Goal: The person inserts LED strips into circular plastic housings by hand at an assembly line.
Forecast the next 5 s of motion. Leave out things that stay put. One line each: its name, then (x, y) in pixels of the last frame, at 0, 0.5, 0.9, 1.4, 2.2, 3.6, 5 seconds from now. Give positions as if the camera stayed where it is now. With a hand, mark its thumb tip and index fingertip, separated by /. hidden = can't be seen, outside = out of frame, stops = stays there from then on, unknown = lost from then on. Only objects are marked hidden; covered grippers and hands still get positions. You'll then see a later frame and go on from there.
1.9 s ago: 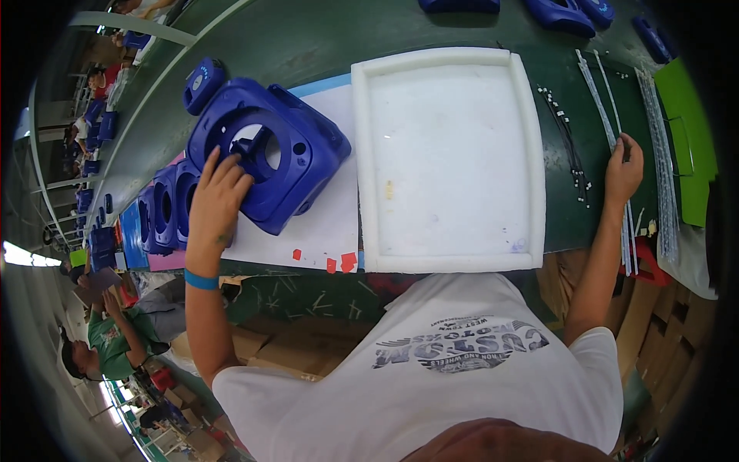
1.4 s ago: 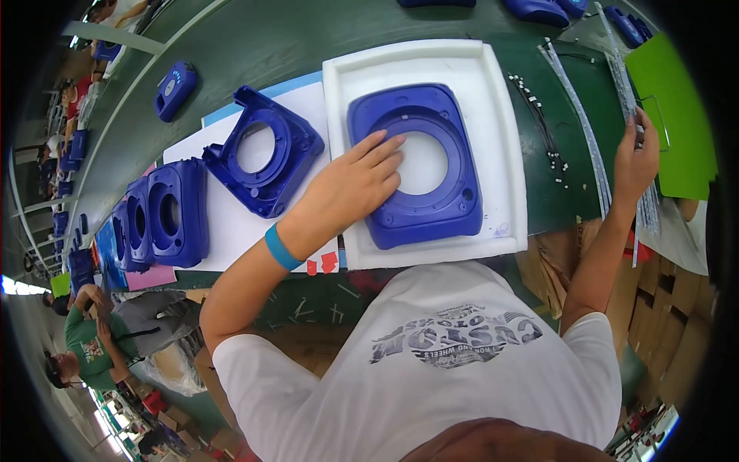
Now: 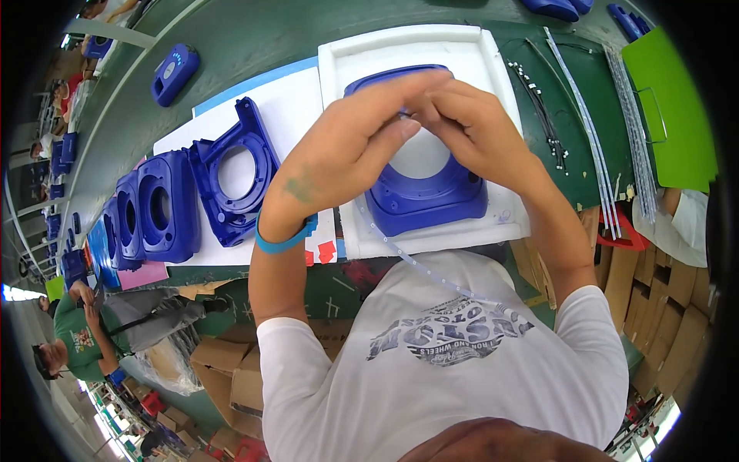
blue plastic housing: (418, 162) (418, 162) (418, 162) (418, 162) (418, 162) (420, 149) (412, 148)
LED strip with black wire: (379, 234) (311, 233) (331, 245) (338, 255) (336, 244) (399, 206) (427, 195)
left hand: (402, 121)/(433, 73) (331, 106)/(338, 89) (383, 139)/(385, 122) (390, 143)/(392, 131) (386, 121)/(390, 113) (395, 106)/(397, 96) (409, 207)/(399, 196)
right hand: (426, 122)/(419, 104) (438, 143)/(439, 138) (421, 100)/(418, 97) (418, 107)/(417, 104) (371, 47)/(387, 62) (510, 157)/(495, 143) (457, 120)/(440, 103)

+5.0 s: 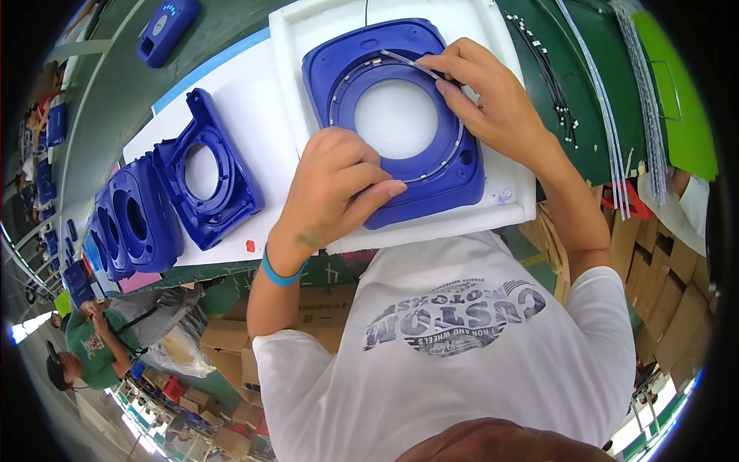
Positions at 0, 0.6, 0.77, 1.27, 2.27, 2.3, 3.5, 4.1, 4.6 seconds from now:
blue plastic housing: (394, 121) (399, 125) (400, 123) (397, 121) outside stops
blue plastic housing: (206, 171) (206, 171) (206, 171) (206, 171) (206, 171) (206, 171) (397, 115) (388, 119) (388, 119)
LED strip with black wire: (413, 180) (400, 181) (401, 179) (399, 181) hidden hidden hidden hidden hidden
LED strip with black wire: hidden hidden hidden hidden hidden hidden hidden (598, 66) (377, 163)
left hand: (393, 193)/(380, 183) (399, 67)/(404, 55) (404, 54)/(413, 31) (345, 88)/(330, 52) (297, 141)/(249, 106) (288, 147)/(232, 115) (387, 167)/(393, 141) (358, 135)/(360, 114) (197, 129)/(229, 47)
right hand: (447, 87)/(425, 67) (450, 85)/(429, 61) (452, 86)/(430, 61) (451, 209)/(441, 166) (437, 87)/(421, 60) (456, 115)/(442, 91) (534, 63)/(539, 40) (588, 66)/(588, 59) (402, 170)/(393, 163)

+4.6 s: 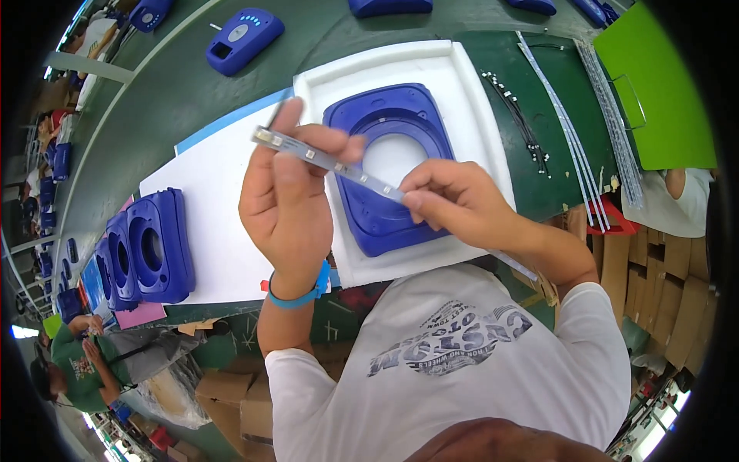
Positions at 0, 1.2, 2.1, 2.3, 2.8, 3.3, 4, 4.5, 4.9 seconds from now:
LED strip with black wire: (393, 193) (328, 256) (330, 257) (328, 256) (330, 258) (331, 254) (327, 248) (394, 209) (398, 214)
left hand: (268, 150)/(294, 96) (366, 151)/(365, 141) (366, 147)/(366, 138) (360, 145)/(360, 133) (350, 132)/(349, 125) (368, 136)/(375, 126) (366, 120)/(372, 113) (370, 126)/(372, 114) (386, 114)/(381, 90)
right hand: (408, 204)/(400, 200) (401, 118)/(400, 120) (402, 120)/(394, 117) (403, 127)/(394, 123) (350, 90)/(376, 100) (384, 48)/(379, 48) (420, 326)/(407, 319) (477, 129)/(455, 122) (452, 128)/(444, 101)

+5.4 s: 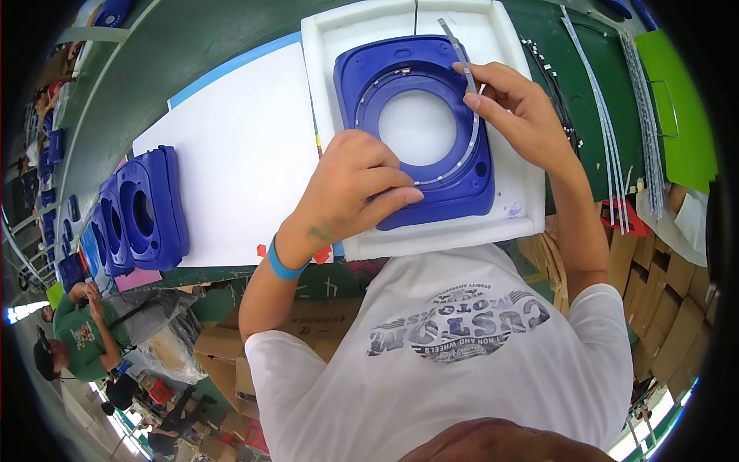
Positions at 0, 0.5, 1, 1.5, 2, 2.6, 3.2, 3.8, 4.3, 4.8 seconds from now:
LED strip with black wire: (418, 184) (424, 182) (424, 188) (415, 188) (416, 185) (415, 184) (416, 185) (416, 185) (425, 188) (437, 182)
left hand: (411, 202)/(402, 190) (409, 195)/(407, 187) (411, 205)/(408, 191) (421, 96)/(437, 76) (430, 93)/(440, 81) (423, 64)/(436, 41) (417, 70)/(435, 46) (427, 72)/(446, 40) (425, 209)/(415, 188) (426, 229)/(438, 185)
right hand: (470, 99)/(455, 69) (468, 99)/(458, 74) (473, 118)/(459, 91) (473, 118)/(459, 97) (477, 118)/(462, 79) (476, 119)/(463, 72) (476, 119)/(463, 75) (475, 120)/(462, 75) (428, 74)/(441, 25) (444, 42)/(457, 14)

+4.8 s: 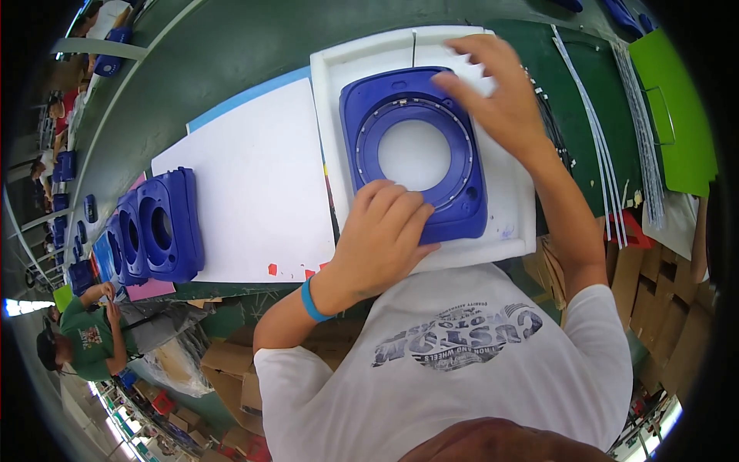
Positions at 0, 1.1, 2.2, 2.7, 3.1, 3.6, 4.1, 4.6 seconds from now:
blue plastic housing: (413, 155) outside stops
blue plastic housing: (169, 225) (169, 225) (169, 225) (169, 225) (169, 225) (225, 179) (401, 142) (433, 167)
left hand: (425, 251)/(434, 211) (228, 118)/(190, 111) (332, 299)/(317, 257) (325, 283)/(307, 255) (284, 281)/(265, 263) (245, 267)/(214, 219) (425, 256)/(447, 187) (400, 153)/(383, 98)
right hand: (438, 78)/(450, 50) (474, 82)/(470, 72) (468, 83)/(465, 76) (461, 81)/(459, 77) (489, 83)/(488, 72) (512, 155)/(513, 139) (512, 150)/(510, 134) (576, 68)/(583, 68)

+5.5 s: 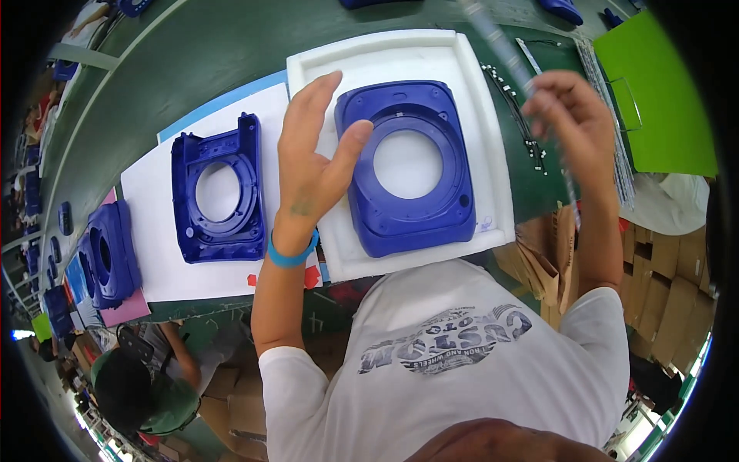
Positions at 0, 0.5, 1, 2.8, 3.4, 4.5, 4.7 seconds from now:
LED strip with black wire: (543, 110) (319, 240) (318, 240) (321, 264) (401, 140) (334, 213) (334, 207)
left hand: (372, 130)/(336, 73) (418, 85)/(431, 73) (347, 100)/(353, 108) (381, 160)/(392, 147) (401, 164)/(407, 151) (373, 147)/(373, 138) (375, 144)/(375, 132)
right hand: (538, 97)/(527, 84) (430, 114)/(421, 94) (410, 162)/(414, 156) (413, 105)/(407, 102) (423, 112)/(411, 101) (345, 79)/(372, 92) (358, 44)/(371, 60)

